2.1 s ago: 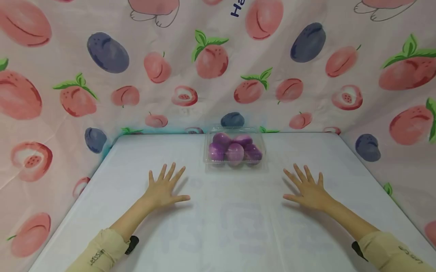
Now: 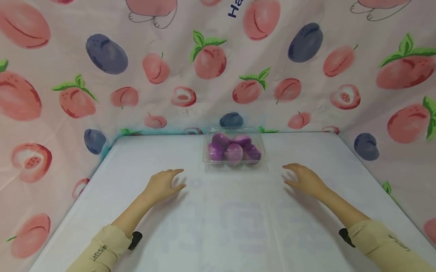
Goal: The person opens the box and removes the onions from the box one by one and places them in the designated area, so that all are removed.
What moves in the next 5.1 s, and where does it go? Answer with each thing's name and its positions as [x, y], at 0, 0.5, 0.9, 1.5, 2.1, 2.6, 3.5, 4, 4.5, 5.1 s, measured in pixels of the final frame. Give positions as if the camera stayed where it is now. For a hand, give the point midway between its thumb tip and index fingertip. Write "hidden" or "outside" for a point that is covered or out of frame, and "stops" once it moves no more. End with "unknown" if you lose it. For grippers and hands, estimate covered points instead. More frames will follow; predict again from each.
left hand: [185, 178] [188, 175] [192, 170] [199, 162] [200, 159] [205, 159] stops
right hand: [285, 174] [278, 166] [263, 161] [228, 157] [210, 158] [206, 159] [208, 159] [210, 158] [206, 161] [206, 162]

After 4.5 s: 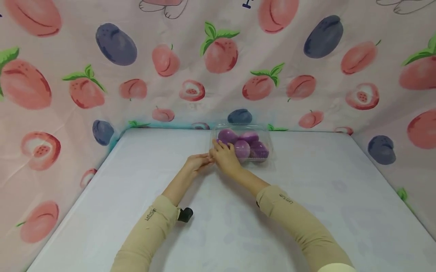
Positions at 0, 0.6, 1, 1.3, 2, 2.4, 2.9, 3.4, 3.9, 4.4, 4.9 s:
left hand: [212, 157] [213, 158] [213, 157] [212, 158] [207, 161] [205, 162] [208, 171] [226, 175] [241, 166] [246, 169] [249, 165]
right hand: [213, 158] [213, 158] [213, 156] [214, 156] [230, 156] [258, 156] [271, 163] stops

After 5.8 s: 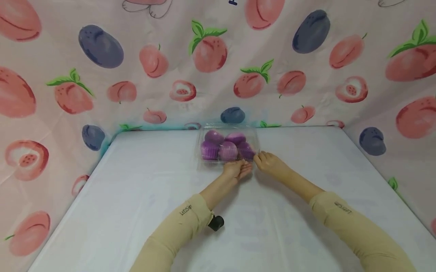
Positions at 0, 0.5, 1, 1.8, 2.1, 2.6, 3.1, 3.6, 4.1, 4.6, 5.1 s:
clear plastic clamshell box: [228, 147] [228, 148] [229, 149] [230, 149] [231, 150] [231, 150] [230, 153] [230, 159] [234, 166] [235, 169] [235, 169]
left hand: [248, 161] [248, 161] [250, 164] [237, 167] [206, 153] [198, 160] [200, 164] [198, 173] [201, 181] [201, 184] [200, 186]
right hand: [260, 156] [261, 139] [263, 135] [265, 125] [267, 120] [265, 118] [262, 119] [263, 124] [264, 130] [263, 138] [261, 141]

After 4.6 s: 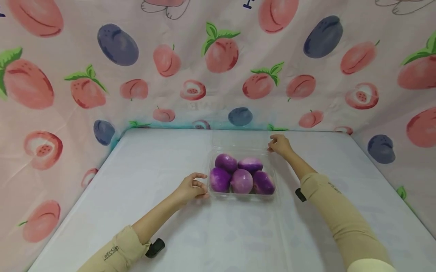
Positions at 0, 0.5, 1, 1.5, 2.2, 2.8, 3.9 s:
right hand: [270, 140] [268, 143] [270, 140] [264, 140] [243, 166] [243, 179] [239, 183]

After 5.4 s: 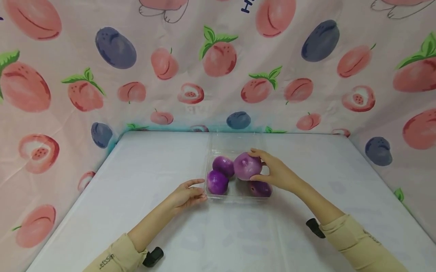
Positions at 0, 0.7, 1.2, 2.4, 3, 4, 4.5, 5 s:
light purple onion: [247, 166] [262, 159] [273, 155] [283, 158] [281, 159] [285, 160] stops
right hand: [250, 167] [265, 159] [276, 155] [286, 157] [283, 159] [288, 155] [284, 153] [272, 164]

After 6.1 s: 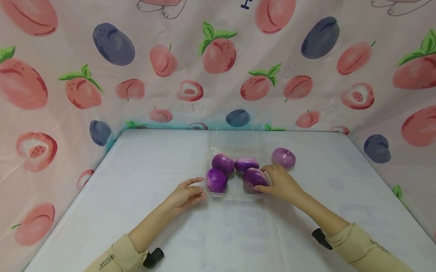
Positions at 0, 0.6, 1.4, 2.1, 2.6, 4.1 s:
dark purple onion with cream underside: [255, 180] [250, 168] [259, 162] [265, 160] [270, 160] [303, 151]
right hand: [260, 180] [255, 168] [262, 162] [267, 158] [273, 156] [305, 149]

